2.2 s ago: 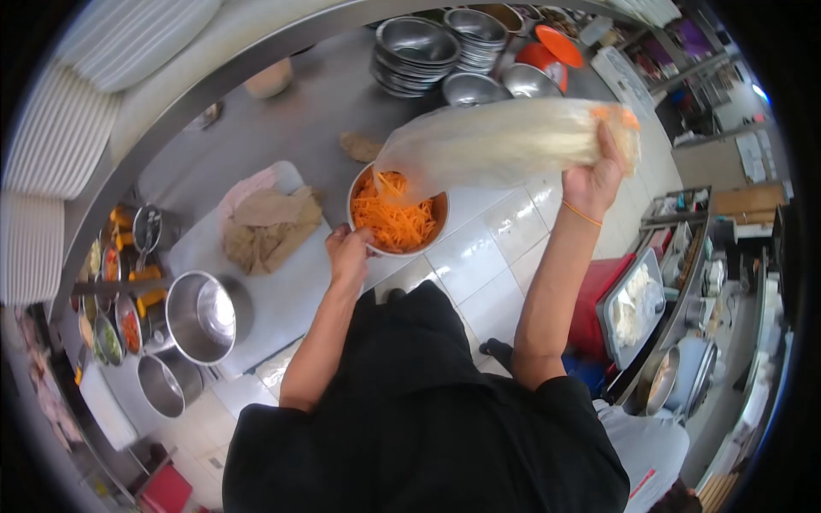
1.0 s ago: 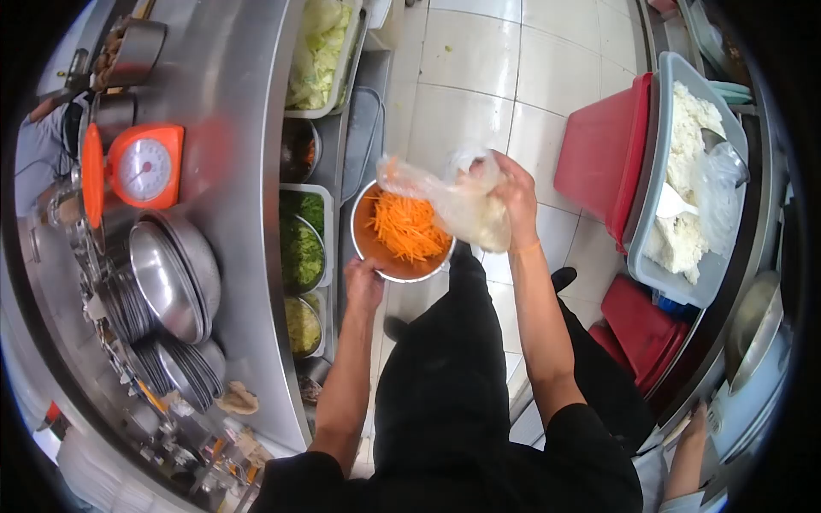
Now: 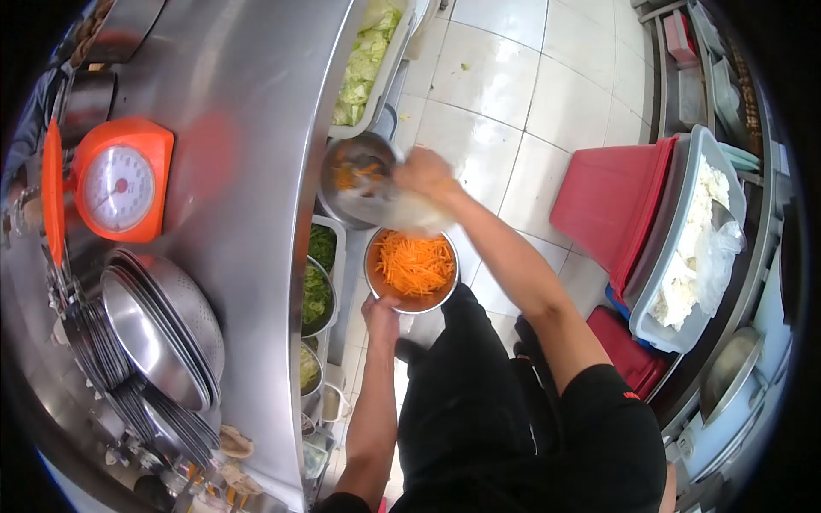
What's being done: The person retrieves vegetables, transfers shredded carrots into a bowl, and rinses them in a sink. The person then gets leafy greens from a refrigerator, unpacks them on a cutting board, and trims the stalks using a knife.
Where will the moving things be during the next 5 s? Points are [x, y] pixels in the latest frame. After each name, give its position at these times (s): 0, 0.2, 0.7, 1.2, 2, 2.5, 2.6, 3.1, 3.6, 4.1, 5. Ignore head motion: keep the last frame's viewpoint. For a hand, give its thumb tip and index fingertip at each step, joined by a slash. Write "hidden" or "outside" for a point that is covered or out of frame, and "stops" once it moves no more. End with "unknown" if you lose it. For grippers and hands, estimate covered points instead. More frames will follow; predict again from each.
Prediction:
steel bowl full of shredded carrots: [412, 267] [418, 251] [350, 179] [336, 180] hidden hidden hidden hidden hidden hidden hidden
clear plastic bag: [400, 209] [514, 229] [542, 302] [524, 329] [350, 462] [340, 492] [340, 498] [313, 509] [282, 500] [270, 487] [270, 487]
steel mixing bowl: [361, 180] [477, 174] [557, 243] [498, 325] outside outside outside outside outside outside [251, 503]
left hand: [396, 300]/[388, 279] [401, 287]/[391, 265] [356, 213]/[352, 209] [356, 238]/[374, 239] outside outside outside outside outside outside outside
right hand: [394, 173]/[411, 172] [520, 191]/[521, 198] [569, 285]/[561, 285] [537, 338]/[544, 349] outside outside outside outside outside outside [247, 504]/[248, 495]

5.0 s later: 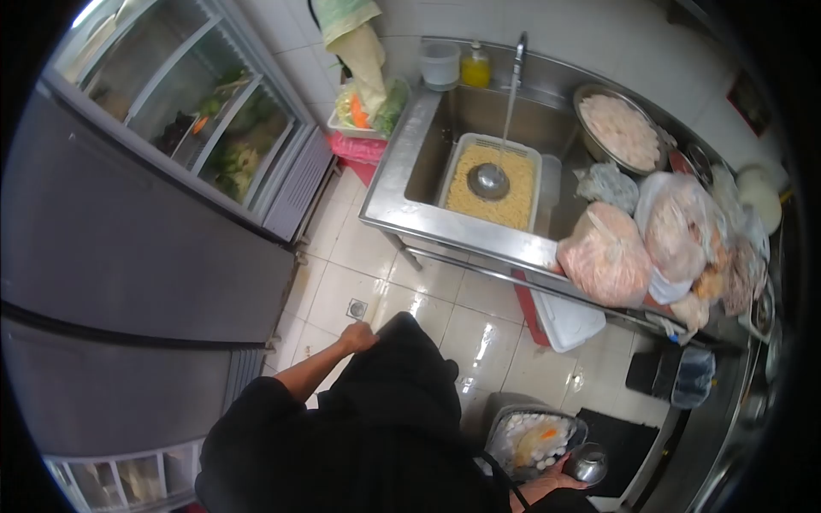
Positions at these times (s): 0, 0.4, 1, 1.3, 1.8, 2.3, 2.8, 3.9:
steel mixing bowl: [586, 464] [583, 275] [499, 127] [507, 117] [517, 131] [549, 178] [558, 263] [595, 368]
left hand: [379, 337]/[369, 340] [435, 263]/[435, 276] [480, 136]/[483, 135] [487, 130]/[490, 128] [496, 134]/[500, 134] [525, 175]/[528, 176] [542, 243]/[538, 247] [595, 362]/[570, 365]
right hand: [590, 479]/[587, 464] [578, 307]/[584, 312] [500, 155]/[511, 139] [516, 139]/[530, 114] [529, 142]/[531, 128] [530, 186]/[529, 172] [529, 257]/[541, 248] [577, 391]/[582, 393]

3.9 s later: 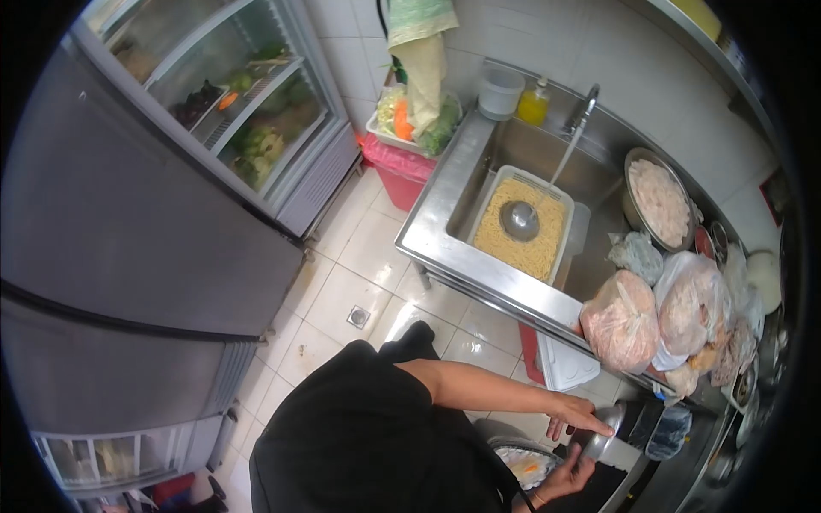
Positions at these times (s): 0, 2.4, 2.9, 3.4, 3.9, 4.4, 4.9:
steel mixing bowl: [599, 435] hidden [240, 339] [269, 278] [288, 261] [283, 248] [272, 237]
glass refrigerator door: [218, 90] hidden [265, 113] [434, 137] [452, 147] stops
green plastic bag of leafy greens: hidden hidden hidden [254, 137] [254, 137] [267, 139] [284, 142]

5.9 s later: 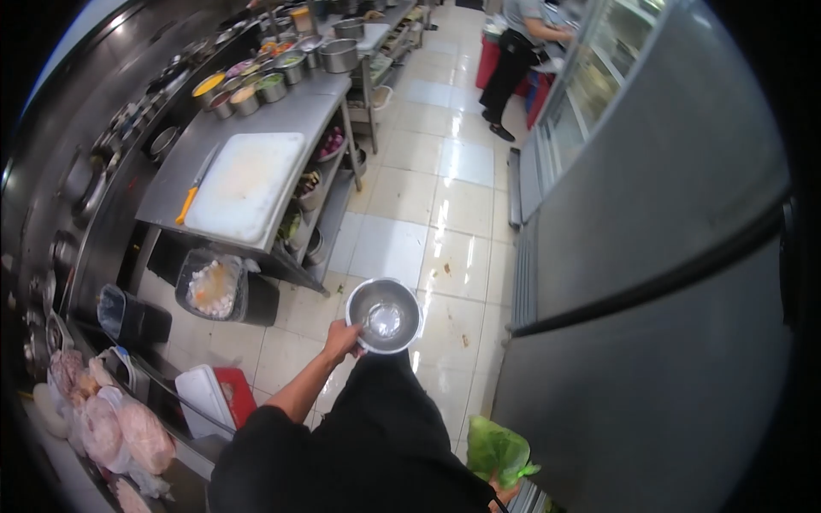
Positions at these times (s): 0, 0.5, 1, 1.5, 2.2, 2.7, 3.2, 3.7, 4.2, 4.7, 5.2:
steel mixing bowl: [384, 315] [385, 175] [384, 101] [398, 57] [379, 20] outside stops
green plastic bag of leafy greens: [496, 453] [492, 354] [486, 180] [466, 75] [419, 4] [413, 3] [412, 5] outside [356, 27] [355, 30] [357, 18]
bunch of brown and pink cloths: hidden hidden hidden [346, 24] [346, 24] [346, 24] [346, 30] [372, 16] stops
deep steel pot: [349, 29] [349, 29] [349, 29] [349, 29] [349, 29] [349, 29] [349, 29] [349, 29] [345, 30] [312, 30] [304, 36]
left hand: [359, 327]/[360, 332] [360, 179]/[362, 185] [373, 92]/[373, 97] [387, 48]/[387, 52] [380, 10]/[378, 14] outside [354, 29]/[344, 29] [376, 3]/[370, 8] [352, 32]/[352, 36] [313, 30]/[314, 34] [357, 2]/[354, 1]
right hand: [503, 464]/[516, 461] [501, 362]/[512, 361] [497, 176]/[502, 176] [472, 71]/[479, 71] [424, 0]/[427, 0] outside [416, 0]/[416, 0] outside [364, 15]/[362, 19] [366, 15]/[362, 18] [363, 7]/[363, 7]

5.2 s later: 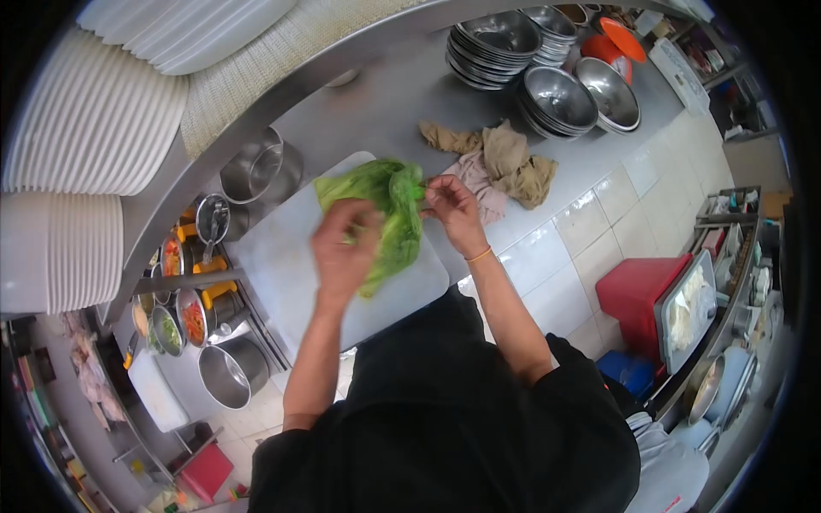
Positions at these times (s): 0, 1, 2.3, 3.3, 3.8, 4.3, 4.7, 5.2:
green plastic bag of leafy greens: [382, 215] [389, 228] [403, 223] [413, 254] [413, 258] [414, 260] [417, 254] [420, 252]
left hand: [370, 215]/[364, 203] [413, 216]/[410, 226] [401, 230]/[399, 219] [356, 243]/[351, 234] [357, 241]/[352, 237] [357, 243]/[354, 237] [360, 234]/[353, 229] [370, 225]/[364, 227]
right hand: [427, 191]/[432, 186] [433, 220]/[431, 202] [428, 221]/[424, 208] [370, 234]/[373, 227] [367, 230]/[361, 220] [368, 223]/[362, 216] [373, 208]/[374, 210] [381, 205]/[384, 204]

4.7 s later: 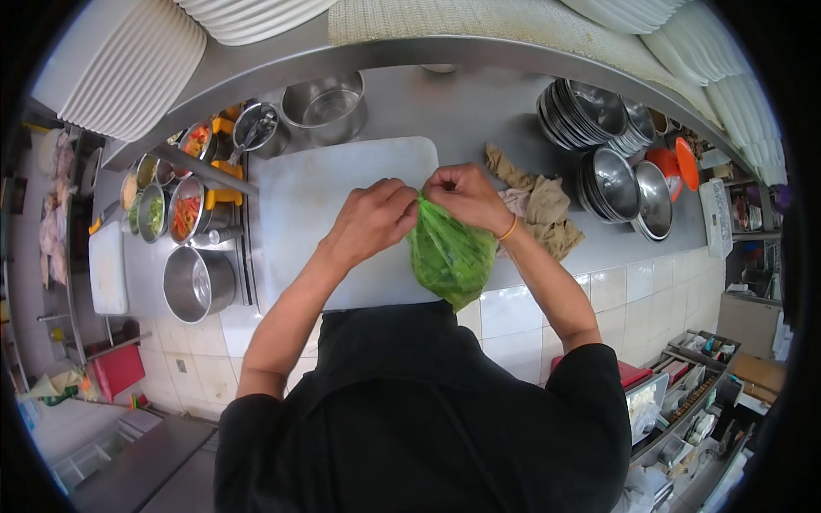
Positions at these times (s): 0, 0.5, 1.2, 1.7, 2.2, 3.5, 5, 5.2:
green plastic bag of leafy greens: [452, 251] [453, 251] [447, 253] [454, 246] [507, 160] [488, 193] [502, 227] [495, 221]
left hand: [412, 208]/[408, 201] [421, 204]/[415, 204] [405, 204]/[407, 201] [412, 203]/[412, 184] [482, 123]/[482, 127] [433, 235]/[430, 213] [518, 302]/[510, 297] [527, 300]/[519, 295]
right hand: [431, 192]/[429, 194] [439, 193]/[439, 194] [430, 197]/[431, 195] [445, 207]/[439, 196] [570, 143]/[568, 126] [546, 258]/[552, 257] [514, 275]/[524, 268] [496, 289]/[502, 276]

